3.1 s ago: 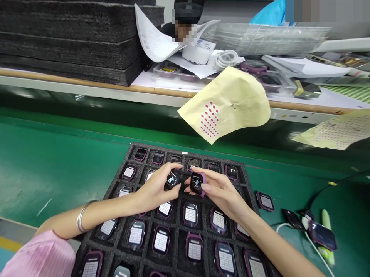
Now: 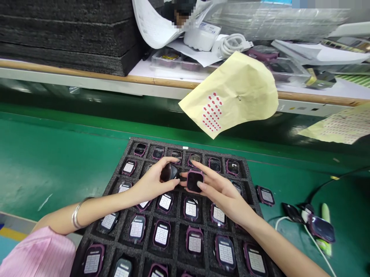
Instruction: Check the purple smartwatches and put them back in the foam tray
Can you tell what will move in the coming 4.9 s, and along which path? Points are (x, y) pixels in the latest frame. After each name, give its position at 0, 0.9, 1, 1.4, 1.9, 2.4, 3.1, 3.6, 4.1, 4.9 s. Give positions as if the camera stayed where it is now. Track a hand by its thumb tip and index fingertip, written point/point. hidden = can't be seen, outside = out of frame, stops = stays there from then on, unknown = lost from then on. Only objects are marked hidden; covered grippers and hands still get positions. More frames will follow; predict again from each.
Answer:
black smartwatch: (169, 173) (170, 179) (170, 177) (170, 180) (170, 180) (172, 180) (172, 175) (174, 173) (172, 173) (171, 182)
purple smartwatch: (195, 182) (194, 186) (193, 187) (193, 188) (192, 188) (193, 188) (194, 187) (197, 179) (195, 181) (193, 189)
left hand: (177, 179)/(179, 161) (177, 184)/(183, 170) (178, 184)/(184, 169) (178, 186)/(185, 170) (179, 188)/(184, 172) (179, 188)/(185, 171) (180, 184)/(182, 163) (175, 179)/(181, 163) (178, 184)/(181, 166) (180, 191)/(186, 171)
right hand: (200, 182)/(192, 161) (194, 187)/(187, 172) (195, 188)/(187, 171) (194, 188)/(187, 172) (194, 190)/(187, 175) (193, 192)/(186, 175) (197, 184)/(188, 168) (199, 182)/(192, 162) (200, 180)/(192, 162) (196, 194)/(188, 177)

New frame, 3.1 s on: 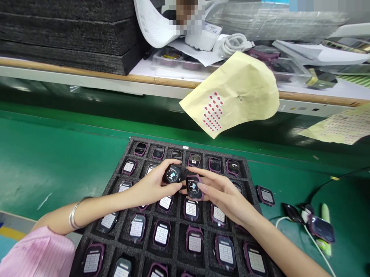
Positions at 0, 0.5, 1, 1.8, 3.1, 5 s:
black smartwatch: (173, 175) (175, 173) (173, 173) (172, 182) (175, 184) (174, 177)
purple smartwatch: (194, 187) (198, 179) (196, 181) (194, 189) (192, 186) (208, 192)
left hand: (181, 184)/(182, 163) (175, 179)/(182, 163) (179, 184)/(182, 165) (180, 191)/(186, 171) (180, 191)/(187, 171) (179, 179)/(179, 169)
right hand: (198, 183)/(188, 168) (200, 182)/(192, 162) (201, 180)/(193, 162) (197, 194)/(189, 176) (194, 192)/(188, 176) (210, 194)/(196, 173)

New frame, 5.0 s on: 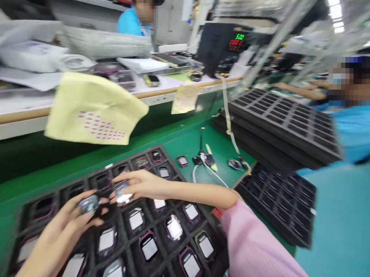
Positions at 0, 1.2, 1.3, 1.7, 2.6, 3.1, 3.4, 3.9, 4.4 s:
black smartwatch: (89, 205) (85, 204) (85, 205) (82, 206) (95, 199) (81, 199) (83, 204) (83, 206) (89, 208)
purple smartwatch: (123, 192) (114, 187) (113, 188) (112, 188) (119, 190) stops
purple smartwatch with white mark: (156, 156) (156, 156) (156, 156) (156, 156) (147, 152) (117, 184) (119, 190) (119, 188) (118, 198)
left hand: (92, 203)/(95, 191) (89, 200)/(92, 187) (89, 199)/(93, 188) (85, 200)/(90, 188) (104, 198)/(103, 181) (94, 198)/(89, 181) (96, 202)/(93, 184) (94, 204)/(94, 186) (97, 209)/(99, 189)
right hand: (119, 195)/(111, 183) (110, 180)/(103, 173) (111, 178)/(103, 174) (111, 198)/(102, 173) (137, 154)/(142, 152) (108, 182)/(97, 173) (111, 195)/(103, 184) (110, 186)/(99, 181) (110, 205)/(100, 195)

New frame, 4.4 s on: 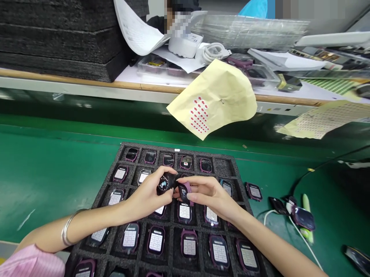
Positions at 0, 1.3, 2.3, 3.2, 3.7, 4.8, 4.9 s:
purple smartwatch with white mark: (185, 192) (209, 200) (187, 179) (190, 182) (194, 185) hidden hidden
left hand: (171, 189)/(176, 174) (172, 187)/(170, 172) (167, 182)/(171, 166) (169, 185)/(174, 170) (173, 180)/(174, 171) (193, 165)/(189, 162) (193, 161)/(192, 160)
right hand: (187, 197)/(179, 181) (202, 204)/(188, 182) (191, 180)/(183, 163) (191, 176)/(184, 165) (201, 174)/(188, 167) (203, 163)/(202, 161) (200, 163)/(202, 158)

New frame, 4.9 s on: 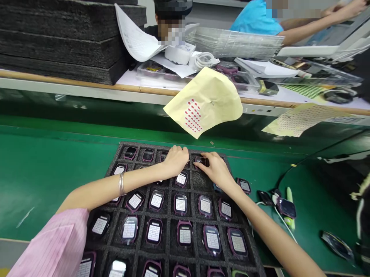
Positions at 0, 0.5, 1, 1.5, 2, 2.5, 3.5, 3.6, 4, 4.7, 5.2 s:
purple smartwatch with sticker: hidden (171, 157) (165, 163) (167, 167) (167, 168) (167, 168) (164, 168) (164, 168) (165, 167) (166, 171) (164, 171)
purple smartwatch: (200, 161) (199, 157) (188, 161) (190, 167) (187, 171) (189, 172) (191, 172) (193, 172) (186, 171) stops
left hand: (188, 158)/(187, 157) (179, 148)/(181, 152) (174, 166)/(175, 153) (173, 171)/(175, 153) (174, 173)/(176, 158) (174, 173)/(175, 158) (171, 171)/(174, 157) (171, 171)/(174, 157) (173, 173)/(172, 156) (168, 174)/(172, 161) (169, 173)/(171, 160)
right hand: (195, 159)/(197, 156) (194, 150)/(191, 151) (190, 162)/(183, 148) (195, 167)/(186, 153) (191, 171)/(182, 159) (191, 172)/(181, 160) (194, 171)/(184, 158) (194, 171)/(184, 159) (189, 168)/(179, 157) (188, 173)/(183, 155) (185, 178)/(182, 155)

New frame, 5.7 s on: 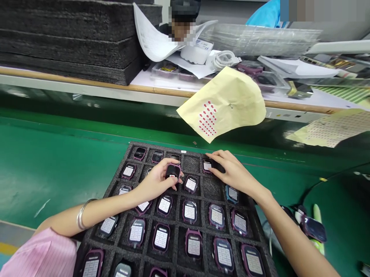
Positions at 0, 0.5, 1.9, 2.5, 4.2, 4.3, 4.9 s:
purple smartwatch with sticker: (173, 173) (171, 180) (170, 179) (172, 187) (172, 183) (176, 181) (176, 179)
purple smartwatch: (175, 157) (175, 157) (195, 184) (193, 195) (201, 188) (202, 186) (199, 180)
left hand: (180, 178)/(179, 163) (177, 187)/(182, 175) (178, 184)/(181, 165) (179, 193)/(184, 179) (179, 183)/(176, 172) (183, 184)/(180, 172) (177, 183)/(184, 168)
right hand: (208, 166)/(203, 155) (170, 160)/(175, 159) (201, 184)/(187, 172) (196, 208)/(186, 186) (213, 193)/(195, 174) (209, 188)/(194, 172) (200, 181)/(194, 163)

